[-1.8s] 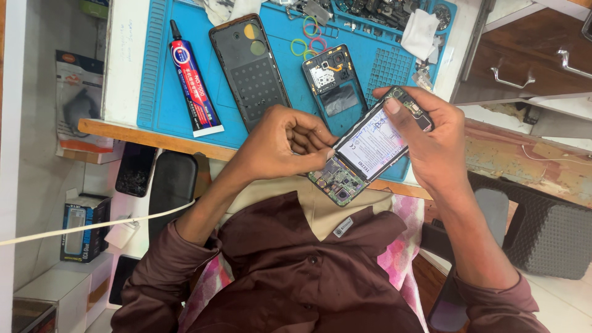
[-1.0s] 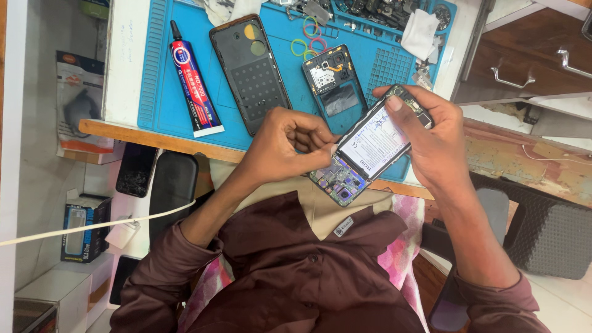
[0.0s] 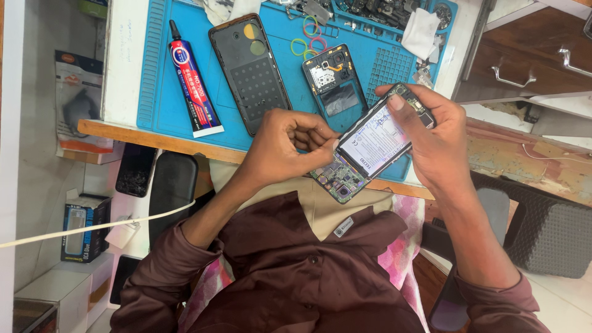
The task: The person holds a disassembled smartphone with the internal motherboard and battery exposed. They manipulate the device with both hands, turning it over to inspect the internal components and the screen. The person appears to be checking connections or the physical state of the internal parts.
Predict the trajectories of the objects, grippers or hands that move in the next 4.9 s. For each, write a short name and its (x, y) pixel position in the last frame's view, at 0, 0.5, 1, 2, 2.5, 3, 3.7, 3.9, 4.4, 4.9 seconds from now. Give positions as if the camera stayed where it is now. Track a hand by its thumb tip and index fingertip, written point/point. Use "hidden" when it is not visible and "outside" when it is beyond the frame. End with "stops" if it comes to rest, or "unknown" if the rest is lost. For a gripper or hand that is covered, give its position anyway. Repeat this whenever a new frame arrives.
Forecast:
opened smartphone with exposed battery: (372, 143) (370, 144) (367, 146) (367, 147) (367, 149) (363, 152) (360, 154) stops
left hand: (333, 148)/(337, 139) (333, 151)/(329, 147) (331, 148)/(333, 145) (334, 151)/(329, 151) (336, 150)/(328, 153) (335, 150)/(323, 154) (337, 152)/(319, 158) stops
right hand: (391, 101)/(381, 94) (386, 104)/(377, 96) (360, 139)/(381, 76) (355, 141)/(377, 84) (355, 141)/(375, 84) (352, 146)/(370, 88) (351, 144)/(367, 95) (350, 144)/(365, 96) (351, 141)/(363, 100) (353, 137)/(362, 99)

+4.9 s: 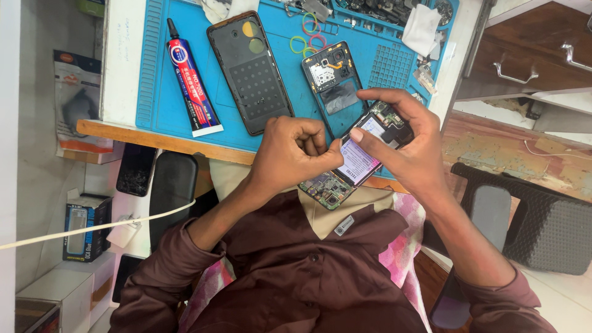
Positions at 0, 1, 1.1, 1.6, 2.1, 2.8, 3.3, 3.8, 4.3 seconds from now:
opened smartphone with exposed battery: (357, 154) (358, 156) (358, 157) (356, 157) (354, 158) (351, 161) (346, 160) (347, 163) (342, 167)
right hand: (354, 135)/(364, 97) (354, 133)/(361, 95) (352, 135)/(359, 94) (355, 134)/(358, 92) (359, 139)/(357, 94) (352, 143)/(352, 100) (368, 131)/(353, 99) (367, 133)/(352, 101) (360, 133)/(344, 104)

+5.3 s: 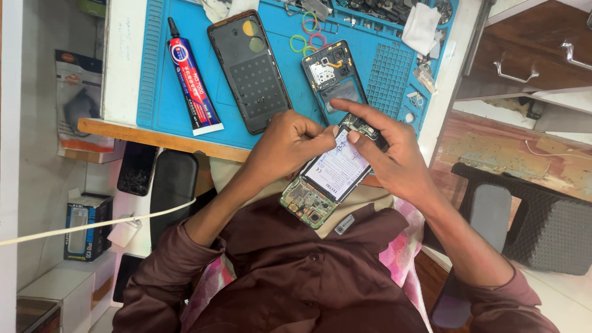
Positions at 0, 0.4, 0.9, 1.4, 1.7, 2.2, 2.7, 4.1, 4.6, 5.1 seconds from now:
opened smartphone with exposed battery: (335, 170) (361, 147) (364, 138) (363, 137) (363, 140) (355, 148) (368, 142) stops
left hand: (337, 132)/(328, 152) (328, 116)/(343, 131) (337, 129)/(339, 133) (337, 127)/(336, 122) (339, 132)/(336, 129) (334, 143)/(330, 143) (331, 141)/(343, 131) (336, 141)/(345, 135) (332, 149)/(337, 135) (336, 148)/(343, 138)
right hand: (349, 135)/(337, 105) (386, 114)/(374, 79) (396, 109)/(389, 68) (362, 119)/(382, 73) (360, 117)/(380, 86) (354, 125)/(367, 89) (368, 118)/(385, 77) stops

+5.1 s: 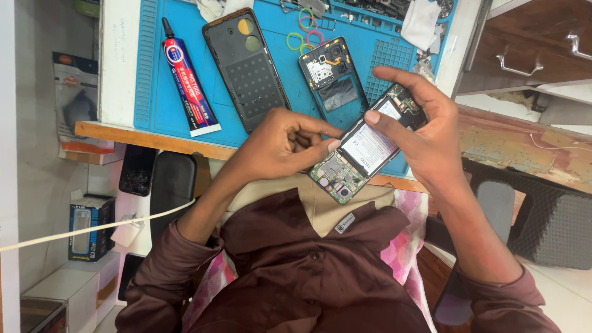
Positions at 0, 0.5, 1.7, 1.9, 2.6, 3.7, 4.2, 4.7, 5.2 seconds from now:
opened smartphone with exposed battery: (368, 143) (362, 146) (360, 146) (361, 145) (359, 144) (366, 144) (364, 145) (360, 149) (355, 151)
left hand: (334, 147)/(341, 136) (330, 153)/(333, 144) (329, 154)/(328, 145) (327, 156)/(329, 147) (328, 151)/(329, 143) (334, 147)/(339, 136) (335, 142)/(337, 137) (335, 145)/(333, 150) (332, 150)/(334, 137)
right hand: (366, 117)/(379, 73) (361, 121)/(372, 79) (358, 128)/(368, 82) (357, 130)/(366, 82) (349, 138)/(366, 80) (353, 133)/(372, 76) (353, 134)/(370, 76) (350, 138)/(362, 81) (352, 136)/(356, 85)

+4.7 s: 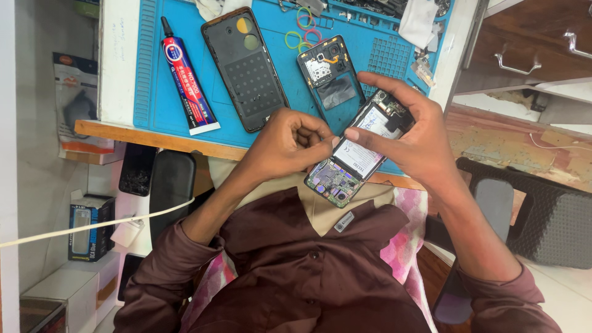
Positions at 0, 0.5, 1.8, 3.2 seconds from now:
left hand: (334, 144)/(333, 149) (332, 149)/(333, 136) (333, 144)/(333, 134) (333, 145)/(338, 134)
right hand: (349, 137)/(361, 79) (351, 135)/(355, 84) (348, 130)/(353, 88) (354, 120)/(361, 111)

